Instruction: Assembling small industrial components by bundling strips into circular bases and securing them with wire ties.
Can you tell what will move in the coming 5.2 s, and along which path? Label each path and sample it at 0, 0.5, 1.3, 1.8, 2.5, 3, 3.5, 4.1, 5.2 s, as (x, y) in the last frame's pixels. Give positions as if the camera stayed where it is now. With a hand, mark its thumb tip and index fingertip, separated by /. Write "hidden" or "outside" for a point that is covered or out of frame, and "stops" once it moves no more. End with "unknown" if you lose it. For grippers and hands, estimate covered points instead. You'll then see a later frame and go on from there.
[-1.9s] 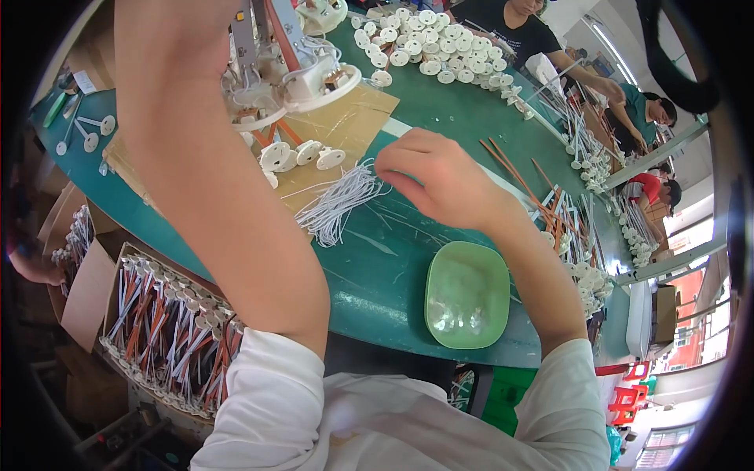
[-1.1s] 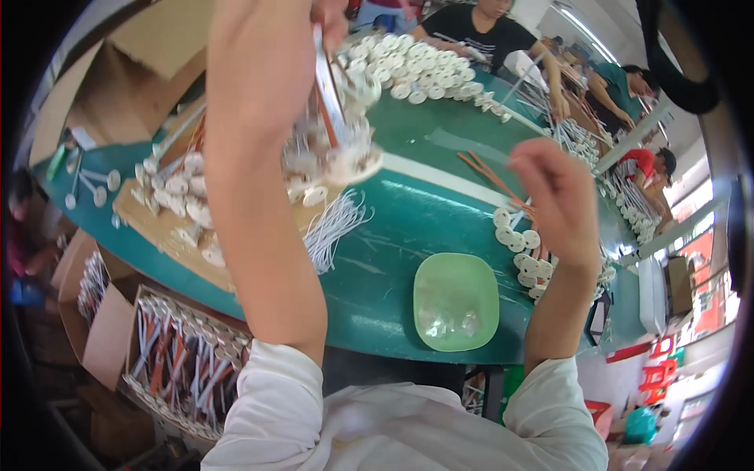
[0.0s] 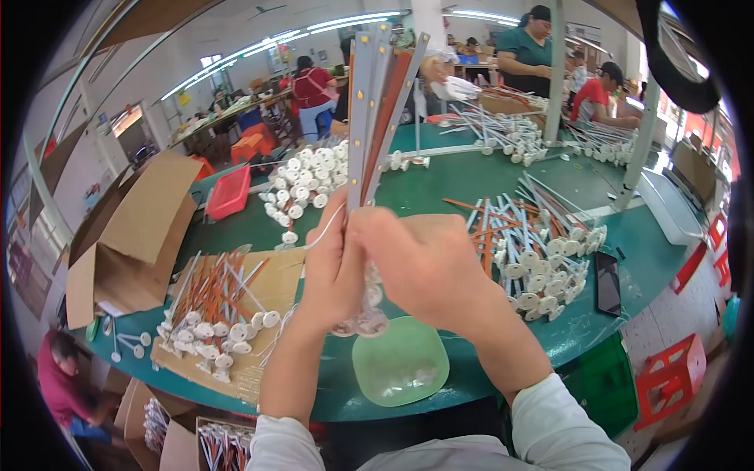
bundle of LED strips with white round bases: (365, 183) (346, 199) (351, 196) (350, 192) (332, 197) (346, 195) (337, 194) (350, 203) (308, 219)
white wire tie: (330, 224) (347, 215) (376, 200) (360, 222) (352, 213) (359, 223) (353, 217) (353, 218) hidden
left hand: (362, 223)/(365, 188) (353, 223)/(361, 197) (332, 196)/(347, 186) (341, 199)/(359, 203) (325, 207)/(346, 199) (344, 211)/(355, 208) (334, 204)/(347, 209) (353, 215)/(348, 204) (307, 221)/(307, 198)
right hand: (368, 244)/(360, 232) (364, 237)/(372, 236) (347, 242)/(363, 232) (374, 222)/(368, 208) (359, 210)/(351, 219) (360, 217)/(360, 216) (370, 208)/(363, 197) (365, 208)/(357, 220) (334, 220)/(330, 238)

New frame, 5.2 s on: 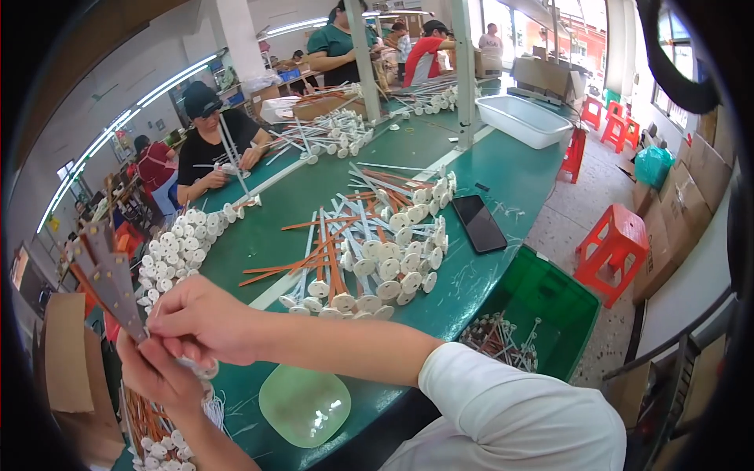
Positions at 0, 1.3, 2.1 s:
bundle of LED strips with white round bases: (139, 330) (121, 314) (162, 345)
white wire tie: hidden (150, 308) (168, 359)
left hand: (138, 332)/(134, 310) (118, 323)/(110, 297) (143, 362)/(160, 316)
right hand: (155, 321)/(161, 338) (166, 325)/(145, 300) (179, 352)/(162, 310)

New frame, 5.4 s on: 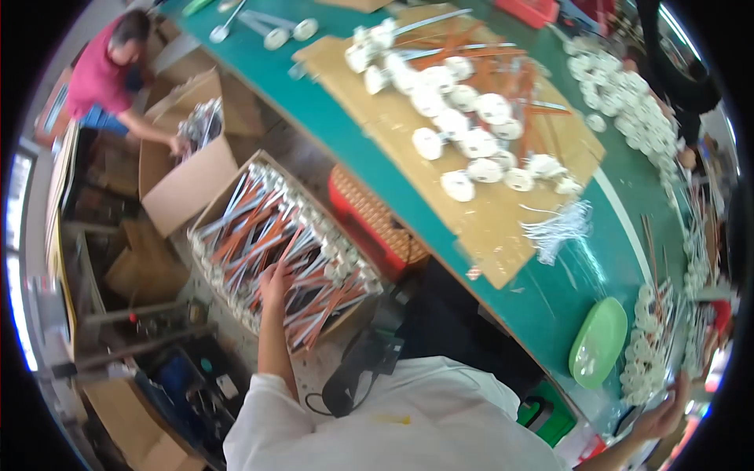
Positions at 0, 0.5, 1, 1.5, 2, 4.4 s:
bunch of grey LED strips with white round bases: (465, 82) (465, 82) (487, 83) (526, 98) (625, 190) hidden
left hand: (284, 256)/(290, 261) (357, 82)/(351, 67) (361, 46)/(334, 44) (408, 54)/(368, 39) (407, 49)/(370, 39) (454, 4)/(446, 10)
right hand: (670, 397)/(680, 379) (639, 300)/(650, 283) (481, 84)/(504, 91) (515, 85)/(515, 89) (614, 177)/(606, 166) unknown

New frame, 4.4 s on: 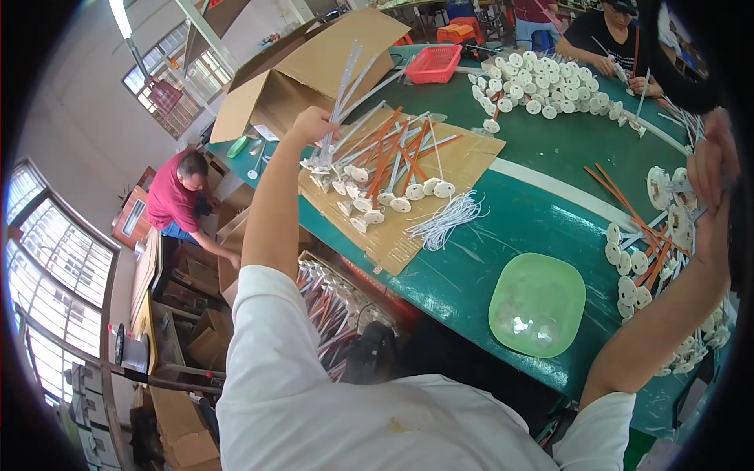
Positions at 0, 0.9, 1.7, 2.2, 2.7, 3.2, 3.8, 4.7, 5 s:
bunch of grey LED strips with white round bases: (701, 183) (645, 140) (549, 147) stops
bunch of orange and grey LED strips with white round bases: hidden hidden hidden (360, 169) (373, 152) (365, 146) stops
left hand: (336, 127)/(336, 132) (535, 103)/(540, 107) (529, 164)/(531, 162) (414, 147)/(399, 131) (380, 162)/(360, 162) (376, 149)/(372, 153) (366, 140)/(359, 146) (356, 171)/(351, 159) (359, 167)/(358, 153)

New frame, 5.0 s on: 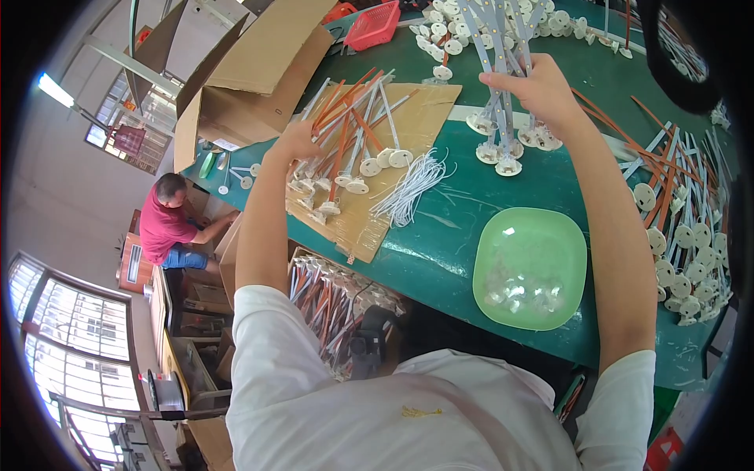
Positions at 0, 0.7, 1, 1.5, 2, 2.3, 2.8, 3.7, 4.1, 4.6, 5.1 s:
bunch of grey LED strips with white round bases: (507, 77) (505, 77) (505, 76) (507, 76) (509, 76) (506, 75) (507, 74) (499, 74) (502, 72) (511, 74) (532, 60)
bunch of orange and grey LED strips with white round bases: (313, 133) (307, 131) (325, 123) (345, 114) (320, 105) (293, 87) (344, 50) (407, 102) (342, 63) (317, 61) (471, 66)
left hand: (319, 152)/(315, 139) (307, 143)/(301, 146) (337, 138)/(322, 140) (353, 137)/(338, 130) (326, 123)/(326, 128) (301, 95)/(300, 105) (349, 31)/(355, 47) (415, 119)/(409, 122) (353, 93)/(341, 84) (349, 36)/(345, 34) (516, 41)/(505, 34)
right hand: (484, 79)/(499, 81) (483, 80)/(498, 80) (483, 78)/(496, 78) (483, 80)/(496, 80) (483, 78)/(495, 79) (483, 78)/(495, 81) (486, 77)/(493, 74) (484, 79)/(492, 80) (484, 77)/(492, 76) (493, 76)/(502, 78) (518, 82)/(528, 77)

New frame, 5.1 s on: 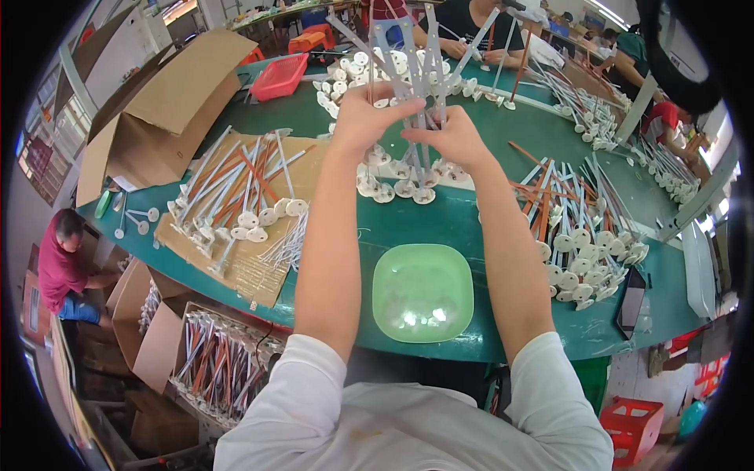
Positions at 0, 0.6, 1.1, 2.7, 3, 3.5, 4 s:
left hand: (415, 103)/(406, 96) (413, 124)/(408, 113) (417, 123)/(414, 115) (419, 125)/(411, 114) (414, 125)/(411, 115) (413, 123)/(404, 115) unknown

